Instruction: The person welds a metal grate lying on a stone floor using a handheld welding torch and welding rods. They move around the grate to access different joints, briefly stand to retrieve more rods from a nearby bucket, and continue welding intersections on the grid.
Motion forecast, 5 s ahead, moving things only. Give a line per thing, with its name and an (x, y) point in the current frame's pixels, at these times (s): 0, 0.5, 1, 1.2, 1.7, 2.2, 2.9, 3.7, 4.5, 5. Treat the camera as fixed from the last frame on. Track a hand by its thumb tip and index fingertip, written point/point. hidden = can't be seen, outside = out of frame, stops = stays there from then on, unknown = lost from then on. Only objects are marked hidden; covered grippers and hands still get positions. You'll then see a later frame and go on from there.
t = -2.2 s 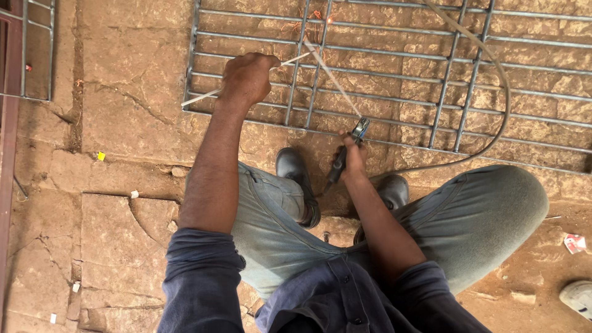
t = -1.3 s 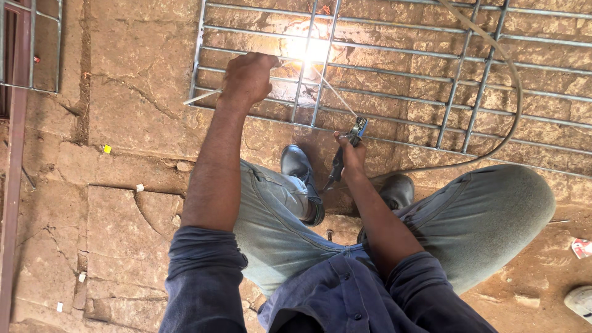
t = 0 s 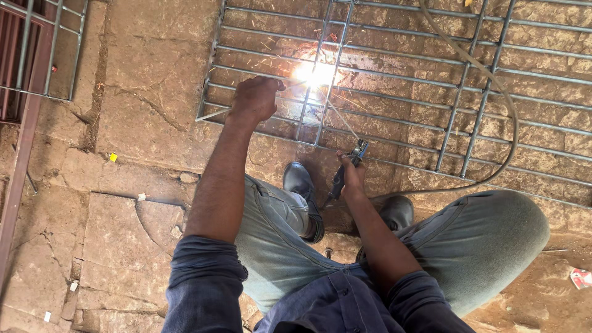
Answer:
black and blue welding torch: (349, 166) (349, 166) (348, 166) (349, 165) (352, 164) (368, 173) stops
loose grey welding rod: (255, 100) (253, 101) (254, 101) (254, 100) (257, 100) (275, 94) stops
left hand: (268, 102)/(283, 87) (268, 102)/(280, 88) (268, 104)/(282, 89) (266, 103)/(282, 89) (272, 101)/(287, 89) (290, 95)/(308, 82) (286, 98)/(301, 86) stops
right hand: (340, 153)/(343, 159) (340, 155)/(342, 160) (339, 154)/(343, 160) (339, 154)/(343, 159) (342, 153)/(346, 158) (360, 159)/(362, 165) stops

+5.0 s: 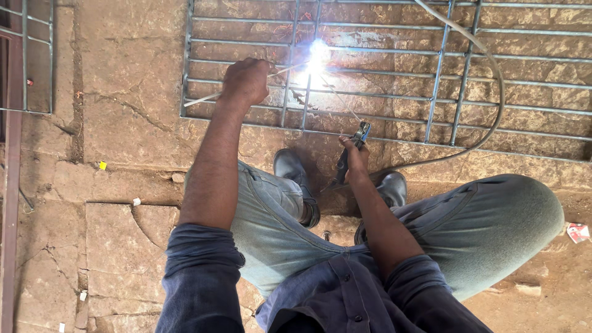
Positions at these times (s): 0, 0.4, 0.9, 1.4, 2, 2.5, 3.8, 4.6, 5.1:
black and blue welding torch: (353, 149) (354, 148) (348, 172) (342, 180) (340, 180) (340, 181) (340, 180) (351, 187) (349, 188)
loose grey welding rod: (246, 83) (245, 84) (239, 87) (237, 90) (235, 90) (235, 89) (237, 90) stops
left hand: (260, 83)/(271, 69) (257, 84)/(268, 70) (256, 88)/(268, 74) (256, 91)/(266, 75) (251, 86)/(265, 73) (253, 88)/(264, 72) (253, 90)/(265, 76) (258, 92)/(269, 77) (258, 92)/(271, 81)
right hand: (342, 138)/(345, 143) (343, 138)/(345, 140) (338, 161)/(342, 160) (333, 167)/(337, 172) (330, 166)/(333, 170) (330, 166)/(334, 172) (329, 166)/(333, 173) (348, 168)/(347, 176) (345, 168)/(343, 176)

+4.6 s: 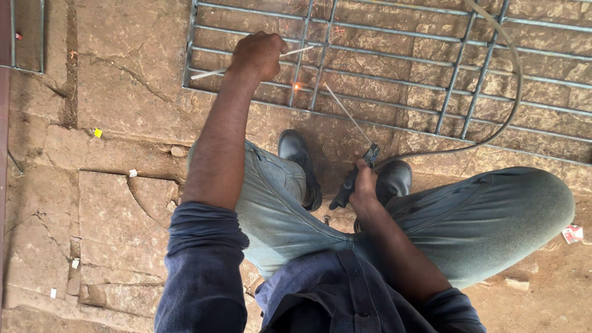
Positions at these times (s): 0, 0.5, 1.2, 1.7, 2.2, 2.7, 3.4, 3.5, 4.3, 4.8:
black and blue welding torch: (357, 174) (356, 174) (356, 173) (356, 174) (355, 173) (356, 173) (356, 173) (356, 173) (400, 98) (370, 77)
loose grey welding rod: (253, 62) (253, 63) (252, 63) (251, 67) (250, 67) (251, 67) (250, 67) (249, 67) (231, 73) (230, 78)
left hand: (272, 65)/(284, 50) (271, 66)/(286, 54) (267, 60)/(282, 49) (270, 66)/(282, 57) (268, 66)/(282, 56) (270, 68)/(282, 57) (271, 67)/(283, 58) (271, 67)/(283, 57) (250, 72)/(261, 58) (252, 73)/(258, 66)
right hand: (356, 154)/(354, 162) (353, 154)/(350, 162) (353, 152)/(350, 160) (352, 154)/(351, 164) (356, 157)/(349, 161) (356, 155)/(351, 163) (353, 152)/(351, 164) (354, 153)/(351, 162) (389, 104)/(418, 83) (364, 94)/(368, 81)

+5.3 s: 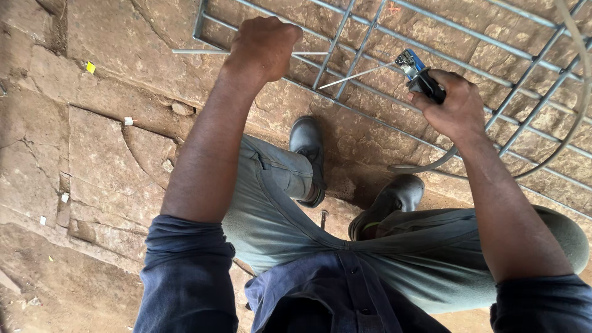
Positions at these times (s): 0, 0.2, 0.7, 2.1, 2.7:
black and blue welding torch: (424, 81) (419, 83) (416, 83) (410, 82) (408, 82)
right hand: (411, 99)/(419, 87) (407, 100)/(416, 88) (406, 97)/(414, 84) (400, 96)/(409, 80) (395, 100)/(406, 86)

